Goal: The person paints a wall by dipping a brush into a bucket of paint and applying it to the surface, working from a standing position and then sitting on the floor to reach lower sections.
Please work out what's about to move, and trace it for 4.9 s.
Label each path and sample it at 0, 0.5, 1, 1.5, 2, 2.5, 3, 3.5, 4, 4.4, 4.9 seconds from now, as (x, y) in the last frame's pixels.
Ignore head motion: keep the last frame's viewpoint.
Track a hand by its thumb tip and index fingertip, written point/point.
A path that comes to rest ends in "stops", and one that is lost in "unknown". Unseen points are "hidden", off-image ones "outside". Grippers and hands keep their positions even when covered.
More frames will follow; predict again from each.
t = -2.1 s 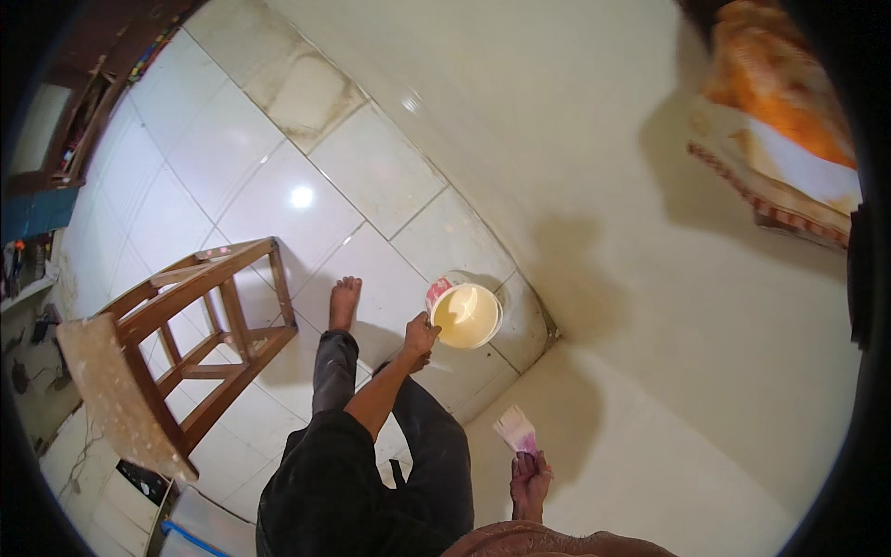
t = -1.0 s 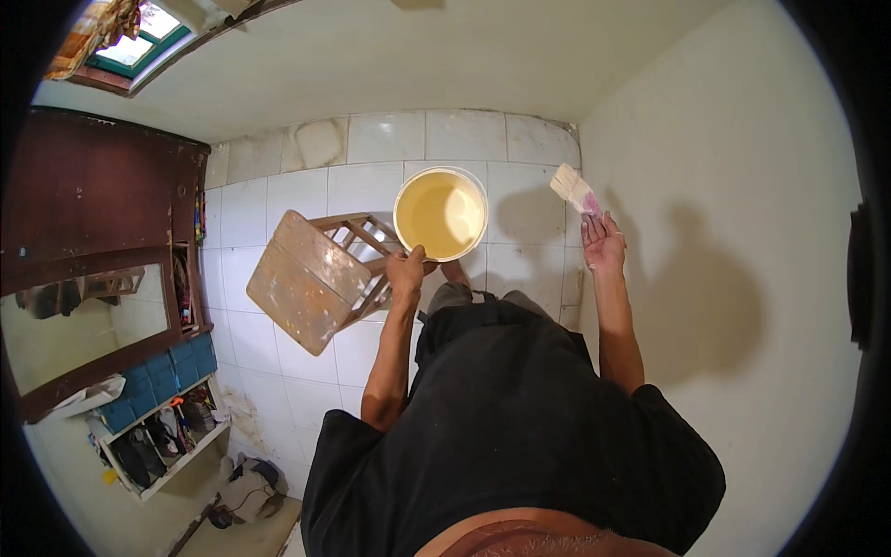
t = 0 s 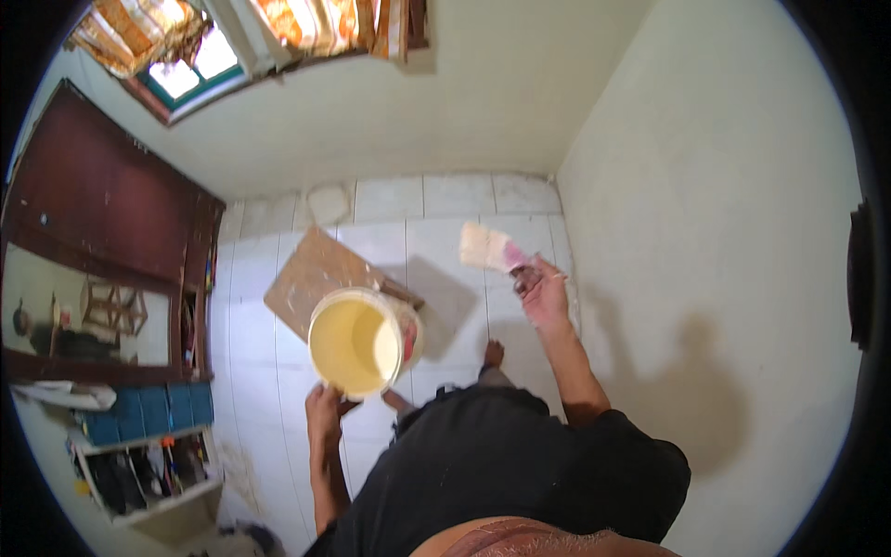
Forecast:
white paint bucket: (362, 341) (231, 384) (207, 386) (198, 369) (181, 364) (175, 350) (178, 335) (199, 309) (180, 305) (176, 299) (173, 300)
pink-handled paintbrush: (504, 255) (360, 296) (309, 295) (295, 299) (222, 304) (227, 315) (263, 313) (250, 302) (215, 277) (207, 267) (203, 271)
left hand: (338, 379)/(346, 378) (219, 421)/(224, 419) (211, 426)/(213, 431) (195, 402)/(201, 402) (176, 383)/(183, 392) (173, 374)/(176, 377) (175, 361)/(177, 363) (188, 326)/(197, 338) (173, 322)/(175, 326) (168, 320)/(171, 322) (164, 318)/(169, 320)
right hand: (539, 257)/(533, 262) (395, 301)/(386, 307) (339, 295)/(331, 301) (319, 299)/(320, 301) (235, 309)/(235, 311) (241, 324)/(240, 324) (280, 330)/(281, 326) (266, 321)/(262, 317) (224, 291)/(224, 290) (215, 279)/(215, 279) (210, 285)/(210, 286)

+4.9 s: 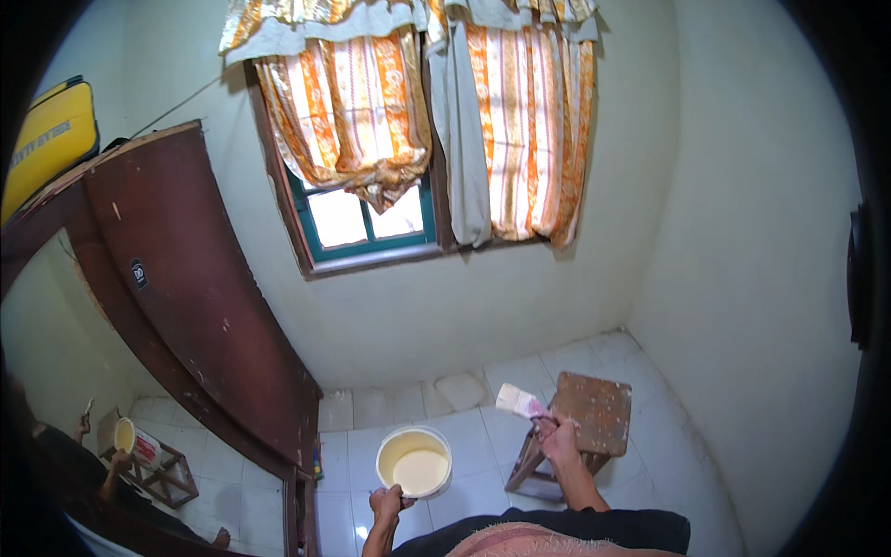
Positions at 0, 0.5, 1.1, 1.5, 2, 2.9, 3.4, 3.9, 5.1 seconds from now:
white paint bucket: (414, 464) (417, 465) (430, 426) (443, 398) (460, 375) (435, 359) (427, 366) (433, 361) (451, 359)
pink-handled paintbrush: (528, 405) (543, 412) (570, 408) (581, 390) (586, 376) (536, 322) (532, 326) (539, 331) (627, 396)
left hand: (400, 487)/(399, 489) (400, 489)/(401, 493) (410, 448)/(410, 451) (423, 415)/(424, 419) (441, 385)/(442, 394) (423, 375)/(422, 381) (414, 378)/(415, 383) (419, 372)/(421, 378) (430, 366)/(432, 371)
right hand: (555, 409)/(547, 413) (570, 419)/(559, 419) (592, 416)/(582, 416) (600, 397)/(592, 396) (604, 389)/(594, 385) (557, 327)/(545, 330) (552, 331)/(542, 333) (560, 338)/(549, 340) (645, 414)/(634, 407)

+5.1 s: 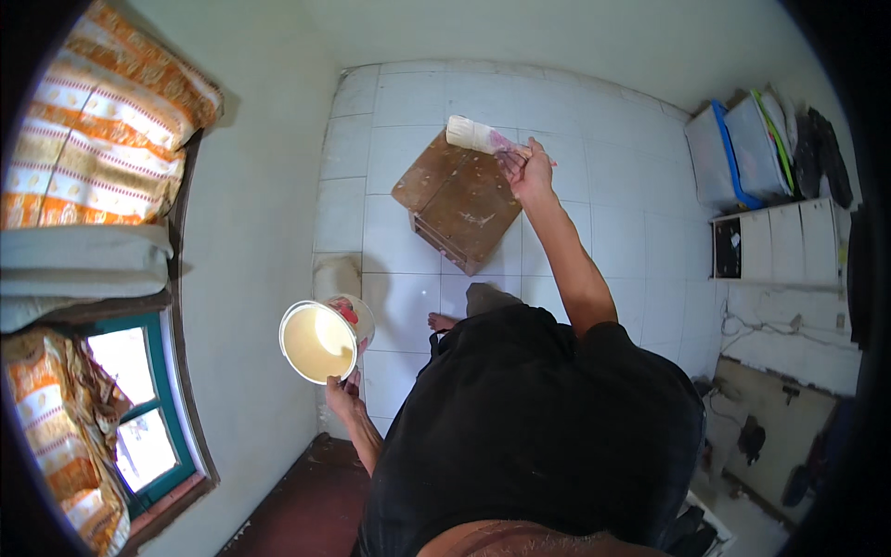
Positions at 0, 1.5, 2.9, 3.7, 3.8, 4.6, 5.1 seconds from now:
white paint bucket: (324, 338) (347, 328) (381, 340) (397, 383) (396, 389) (355, 384) (339, 342)
pink-handled paintbrush: (489, 141) hidden hidden (427, 152) (430, 171) (371, 322) (362, 246)
left hand: (334, 373)/(337, 366) (373, 367)/(379, 363) (405, 374)/(407, 375) (426, 400)/(430, 405) (424, 406)/(426, 407) (371, 406)/(373, 407) (347, 368)/(348, 366)
right hand: (531, 138)/(511, 143) (475, 141)/(476, 144) (449, 133)/(451, 139) (415, 218)/(411, 192) (416, 234)/(407, 210) (367, 327)/(366, 320) (357, 237)/(366, 239)

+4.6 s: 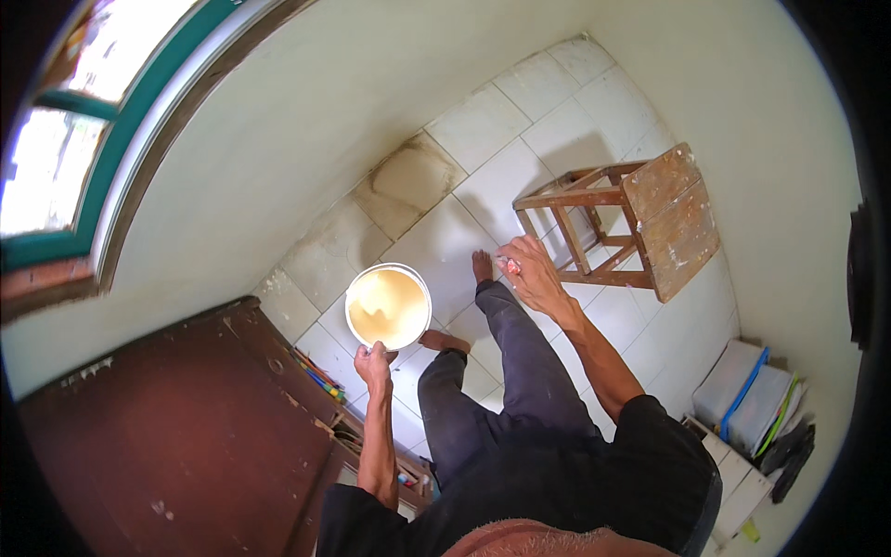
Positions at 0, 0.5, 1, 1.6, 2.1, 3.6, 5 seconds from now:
white paint bucket: (388, 306) (391, 240) (399, 197) (406, 197) stops
pink-handled paintbrush: (511, 265) (507, 171) (468, 163) (461, 156) (458, 161) (398, 205) (414, 200)
left hand: (380, 343)/(380, 344) (371, 274)/(373, 271) (376, 217)/(377, 217) (391, 215)/(390, 218) (360, 165)/(346, 158) (379, 213)/(376, 221) (387, 207)/(385, 216)
right hand: (502, 266)/(504, 256) (513, 160)/(514, 169) (489, 149)/(482, 161) (485, 152)/(476, 157) (483, 154)/(473, 160) (399, 207)/(403, 203) (410, 193)/(419, 188)

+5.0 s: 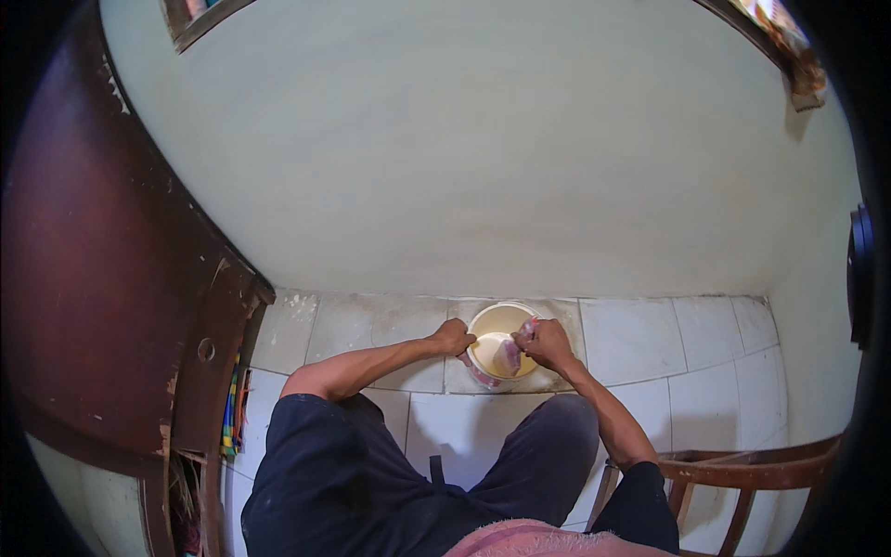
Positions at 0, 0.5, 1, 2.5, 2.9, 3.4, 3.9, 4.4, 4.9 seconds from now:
white paint bucket: (501, 344) (501, 345) (510, 341) (430, 339) (410, 342) (371, 343) stops
pink-handled paintbrush: (511, 350) (531, 342) (547, 328) (469, 320) (451, 319) (406, 318) (387, 320) (374, 321) (381, 327)
left hand: (473, 339)/(461, 348) (468, 341)/(457, 349) (477, 336)/(465, 347) (408, 338)/(399, 342) (390, 340)/(384, 347) (351, 345)/(345, 350) (352, 351)/(350, 358) (346, 345)/(349, 349) (345, 345)/(352, 360)
right hand: (514, 335)/(528, 340) (539, 327)/(550, 334) (549, 318)/(558, 322) (484, 301)/(485, 304) (459, 290)/(458, 302) (415, 300)/(414, 304) (379, 315)/(391, 313) (374, 306)/(385, 313) (380, 315)/(392, 316)

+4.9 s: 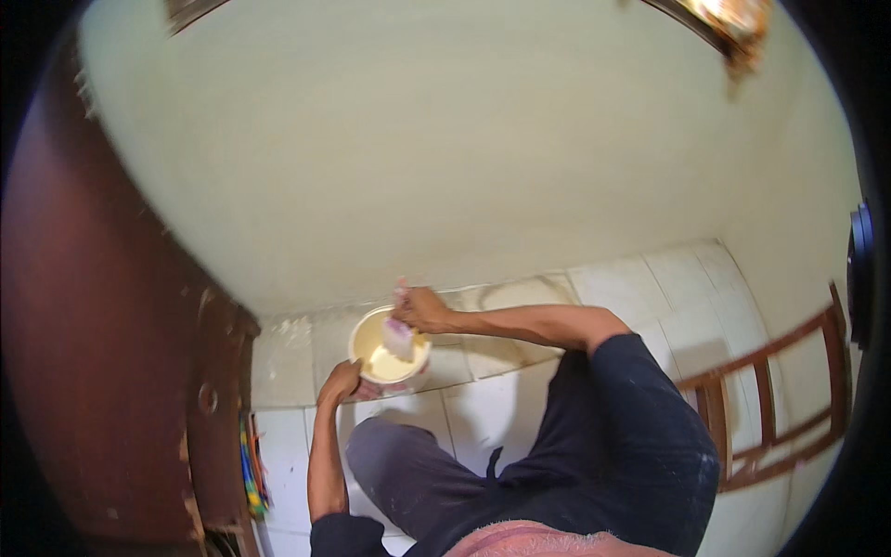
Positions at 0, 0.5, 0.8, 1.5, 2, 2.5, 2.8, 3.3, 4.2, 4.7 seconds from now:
white paint bucket: (390, 350) (382, 351) (399, 346) (454, 317) (491, 311) stops
pink-handled paintbrush: (398, 327) (399, 325) (415, 319) (494, 289) (546, 276) (539, 259) (548, 279) (538, 270) (494, 247) (483, 240)
left hand: (359, 358)/(367, 373) (359, 366)/(368, 370) (376, 361)/(380, 369) (438, 317)/(443, 328) (495, 303)/(495, 314) (546, 260)/(546, 247) (542, 263)/(546, 259) (534, 260)/(540, 254) (491, 236)/(496, 230) (486, 231)/(490, 227)
right hand: (396, 315)/(406, 314) (395, 313)/(408, 314) (411, 304)/(422, 306) (500, 274)/(508, 278) (548, 259)/(553, 268) (539, 270)/(540, 269) (573, 275)/(580, 274) (699, 428)/(718, 422) (720, 470)/(739, 449) (742, 486)/(764, 475)

